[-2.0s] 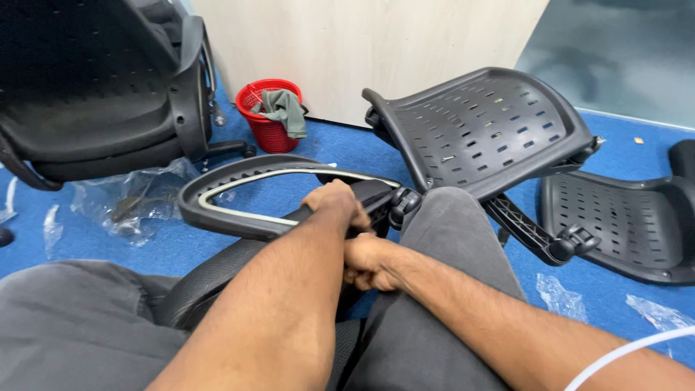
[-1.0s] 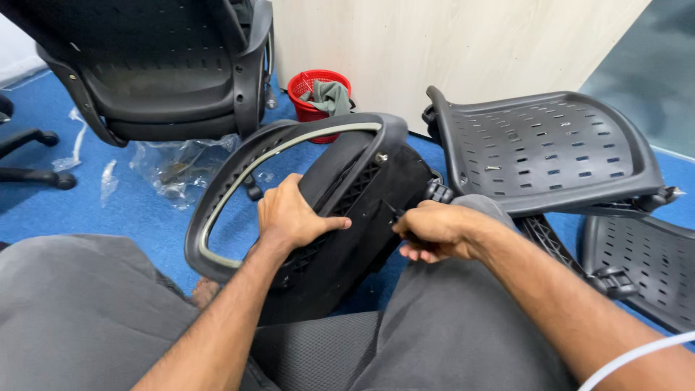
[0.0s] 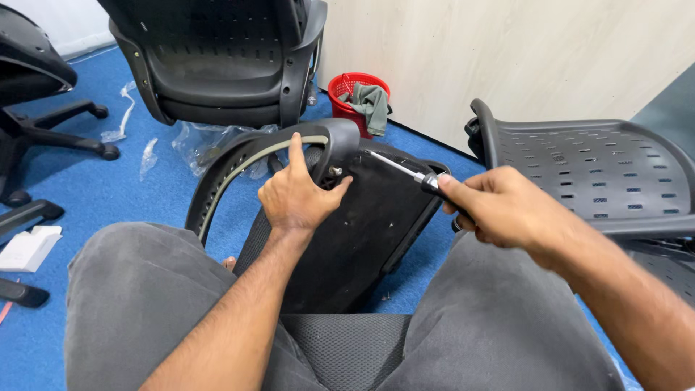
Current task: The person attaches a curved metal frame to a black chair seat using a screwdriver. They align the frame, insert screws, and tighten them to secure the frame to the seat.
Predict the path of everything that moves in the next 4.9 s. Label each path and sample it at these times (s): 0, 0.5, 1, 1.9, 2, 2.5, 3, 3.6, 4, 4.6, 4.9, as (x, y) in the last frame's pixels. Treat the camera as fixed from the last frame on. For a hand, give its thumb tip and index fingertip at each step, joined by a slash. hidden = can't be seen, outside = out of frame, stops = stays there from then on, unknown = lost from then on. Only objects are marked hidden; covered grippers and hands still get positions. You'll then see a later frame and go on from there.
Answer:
black-handled screwdriver: (429, 182) (399, 206) (401, 197) (401, 210) (402, 209) (402, 194) (384, 206) (394, 204) (388, 212) (401, 200) (399, 199)
left hand: (348, 181)/(291, 132) (349, 181)/(295, 134) (353, 180)/(303, 132) (354, 178)/(302, 129) (353, 179)/(302, 129) (356, 174)/(307, 126) (345, 172)/(298, 125) (353, 179)/(295, 130) (353, 175)/(298, 131) (368, 177)/(305, 143) (368, 189)/(317, 165)
right hand: (437, 180)/(455, 226) (405, 211)/(423, 215) (408, 216)/(419, 201) (412, 217)/(407, 215) (415, 207)/(401, 215) (415, 214)/(417, 190) (404, 206)/(398, 226) (412, 224)/(419, 205) (405, 218)/(388, 232) (414, 220)/(413, 194) (409, 220)/(408, 199)

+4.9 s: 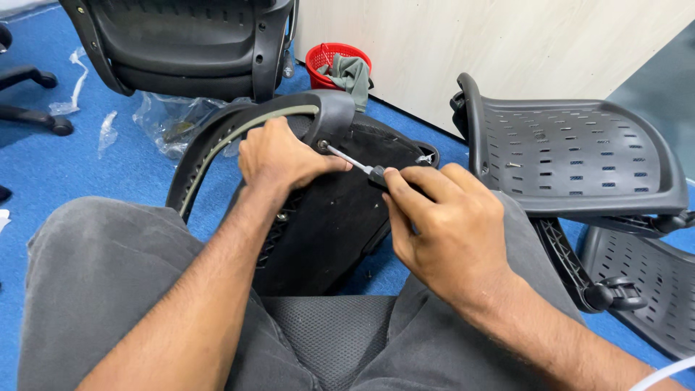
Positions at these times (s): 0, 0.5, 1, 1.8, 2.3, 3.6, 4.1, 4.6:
black-handled screwdriver: (379, 175) (381, 188) (392, 195) (391, 178) (396, 191) (391, 176) (398, 185) (397, 172)
left hand: (346, 166)/(291, 141) (340, 156)/(299, 146) (331, 145)/(294, 136) (343, 152)/(303, 141) stops
right hand: (390, 197)/(388, 175) (386, 193)/(394, 198) (415, 202)/(400, 216) (405, 197)/(410, 170) (407, 185)/(396, 200) (407, 198)/(407, 170) (419, 181)/(401, 195) (415, 198)/(409, 166)

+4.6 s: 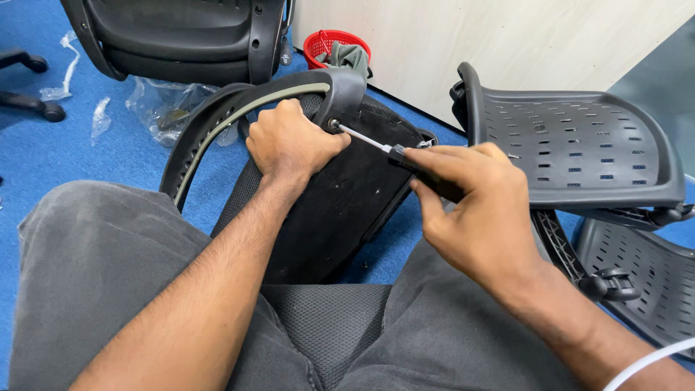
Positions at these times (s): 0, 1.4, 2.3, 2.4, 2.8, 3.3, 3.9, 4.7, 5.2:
black chair seat with curved armrests: (326, 191) (310, 192) (300, 184) (283, 175) (274, 175) (295, 165) (313, 215) (307, 220) (307, 220)
black-handled screwdriver: (399, 155) (398, 176) (409, 169) (402, 169) (369, 181) (394, 138) (390, 177) (344, 194) (310, 226)
left hand: (342, 136)/(300, 124) (312, 128)/(282, 100) (266, 150)/(209, 112) (251, 150)/(183, 117) (210, 151)/(164, 136) (230, 99)/(198, 117) (250, 186)/(227, 203) (260, 215)/(236, 214) (291, 213)/(278, 211)
right hand: (417, 182)/(411, 149) (429, 155)/(412, 177) (419, 136)/(409, 160) (432, 146)/(406, 170) (371, 162)/(360, 178) (403, 129)/(390, 157) (379, 180)/(388, 198) (347, 211)/(354, 209) (326, 230)/(341, 222)

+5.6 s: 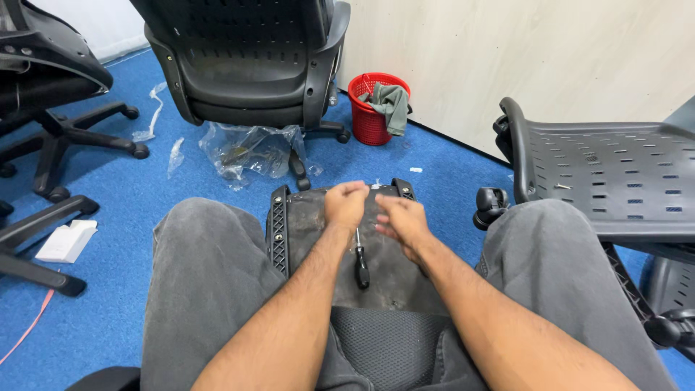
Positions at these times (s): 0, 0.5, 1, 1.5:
left hand: (366, 189)/(364, 186) (366, 165)/(366, 162) (377, 167)/(374, 165) (385, 171)/(382, 169)
right hand: (379, 200)/(378, 202) (407, 163)/(400, 172) (412, 168)/(406, 175) (423, 170)/(414, 178)

